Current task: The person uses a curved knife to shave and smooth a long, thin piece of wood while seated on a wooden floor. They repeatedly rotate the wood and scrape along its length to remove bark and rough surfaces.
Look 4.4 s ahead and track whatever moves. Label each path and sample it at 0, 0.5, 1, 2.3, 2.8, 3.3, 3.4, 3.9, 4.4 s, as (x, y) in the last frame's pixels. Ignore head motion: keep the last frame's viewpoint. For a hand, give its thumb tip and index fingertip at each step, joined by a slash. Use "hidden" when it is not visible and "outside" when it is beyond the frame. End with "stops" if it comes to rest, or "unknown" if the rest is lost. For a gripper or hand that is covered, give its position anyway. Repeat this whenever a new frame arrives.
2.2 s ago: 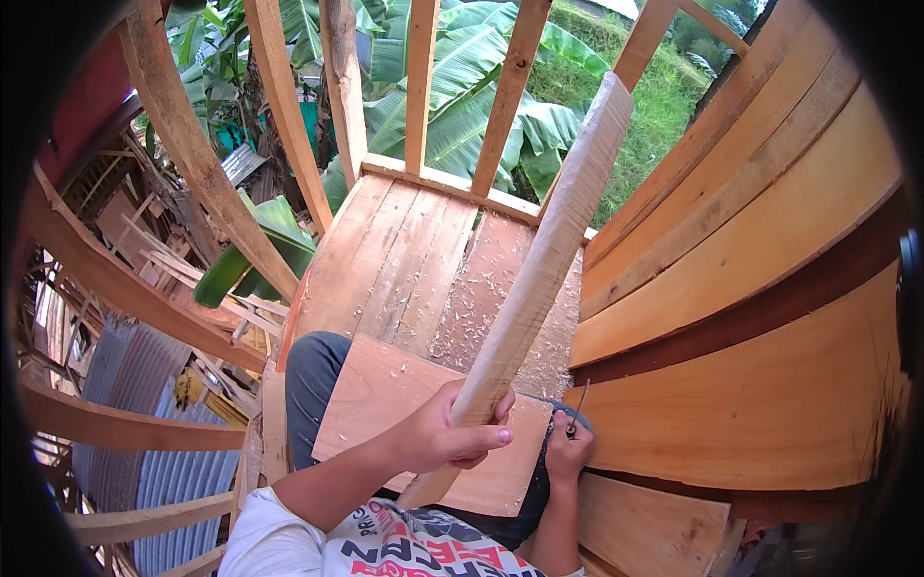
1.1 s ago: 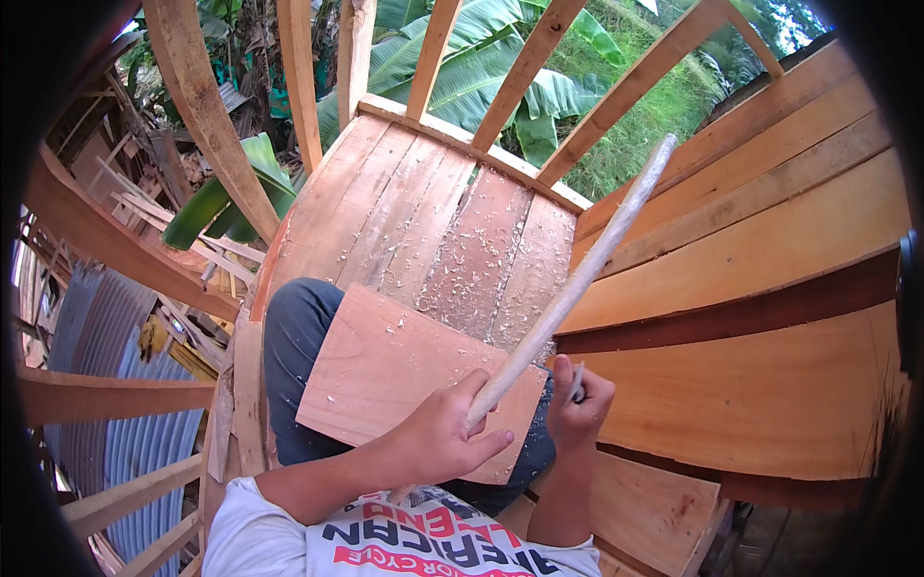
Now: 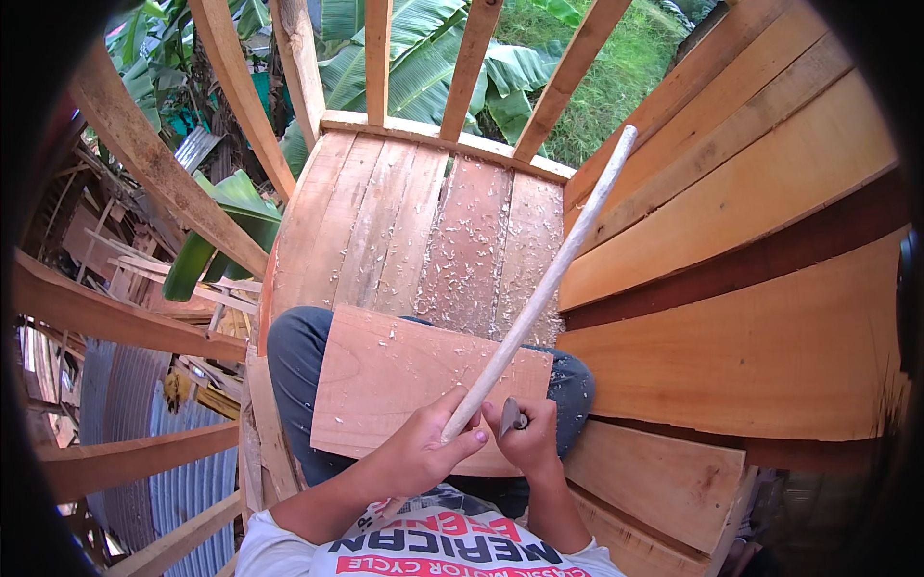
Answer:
long wooden slat with bark edge: (528, 313) (521, 305) (411, 375) (415, 387) (430, 391) stops
curved knife: (511, 415) (543, 398) (470, 408) (486, 352) (452, 411) (444, 422) (459, 408) (486, 403) (486, 382)
left hand: (486, 432)/(480, 419) (456, 430)/(425, 396) (379, 486)/(345, 460) (377, 490)/(353, 470) (384, 490)/(354, 468) (384, 489)/(357, 470) stops
right hand: (485, 398)/(513, 429) (528, 377)/(537, 408) (487, 397)/(498, 414) (514, 357)/(521, 362) (483, 402)/(493, 408) (484, 410)/(497, 420) (489, 400)/(500, 409) (514, 405)/(524, 410) (518, 373)/(528, 383)

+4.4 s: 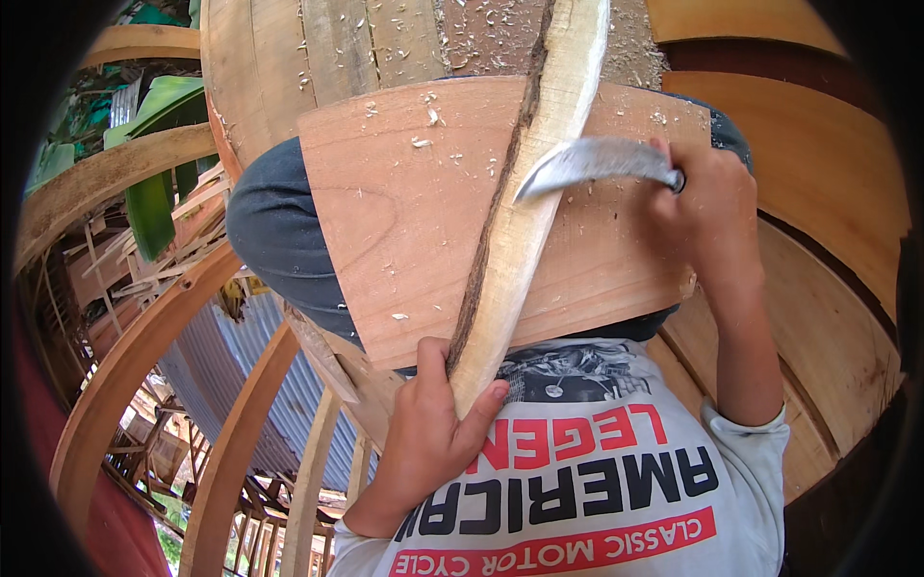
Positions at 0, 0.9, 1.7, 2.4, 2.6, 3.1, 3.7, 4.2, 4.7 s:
long wooden slat with bark edge: (530, 192) (529, 202) (522, 197) (533, 207) (530, 206) (529, 205) (532, 203) (534, 203) (530, 212)
curved knife: (611, 159) (611, 167) (559, 223) (597, 124) (595, 127) (544, 260) (544, 258) (543, 258) (564, 170)
right hand: (664, 145)/(677, 160) (617, 205)/(667, 211) (588, 234)/(635, 235) (619, 167)/(660, 179) (610, 195)/(651, 199) (574, 264)/(607, 240) (582, 246)/(633, 237) (574, 270)/(616, 252) (603, 209)/(638, 211)

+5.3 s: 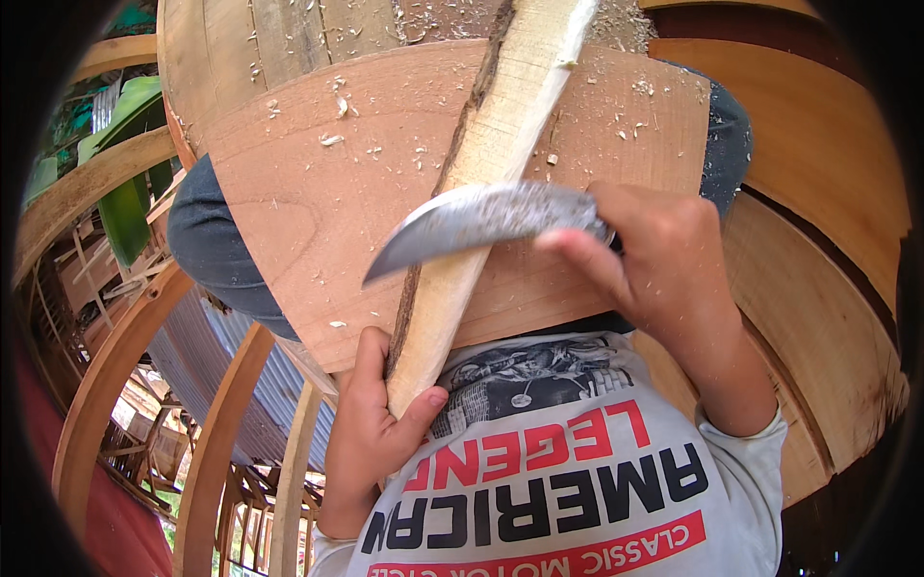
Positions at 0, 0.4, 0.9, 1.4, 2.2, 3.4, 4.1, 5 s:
long wooden slat with bark edge: (478, 176) (474, 181) (458, 194) (461, 188) (454, 183) (445, 71) (455, 51) (489, 86)
curved knife: (505, 212) (577, 93) (523, 145) (487, 238) (509, 110) (662, 80) (623, 101) (722, 42)
left hand: (453, 385)/(400, 363) (452, 383)/(401, 361) (436, 385)/(399, 364) (441, 383)/(398, 364) (433, 381)/(399, 363) (368, 362)/(303, 353) (412, 371)/(339, 371) (434, 398)/(367, 395)
right hand: (544, 235)/(599, 217) (600, 135)/(652, 167) (562, 182)/(614, 189) (546, 212)/(596, 204) (575, 168)/(619, 178) (671, 130)/(681, 152) (652, 126)/(682, 152) (729, 106)/(725, 149)

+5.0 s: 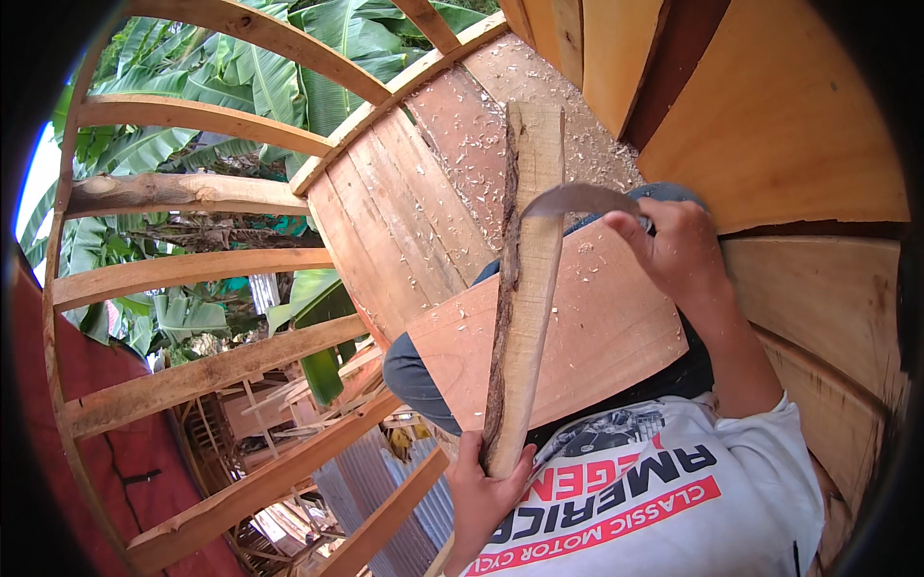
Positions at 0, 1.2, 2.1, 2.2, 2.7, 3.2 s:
long wooden slat with bark edge: (527, 281) (523, 270) (514, 284) (512, 267) (516, 260) (507, 251)
curved knife: (592, 199) (542, 331) (559, 242) (539, 325) (534, 327) (577, 228)
left hand: (532, 449)/(493, 444) (532, 433)/(493, 428) (534, 433)/(493, 426) (533, 433)/(492, 426) (535, 431)/(495, 420) (534, 430)/(503, 414)
right hand: (596, 242)/(645, 246) (565, 313)/(602, 297) (561, 283)/(609, 267) (554, 327)/(602, 299) (555, 287)/(594, 276) (578, 256)/(601, 264)

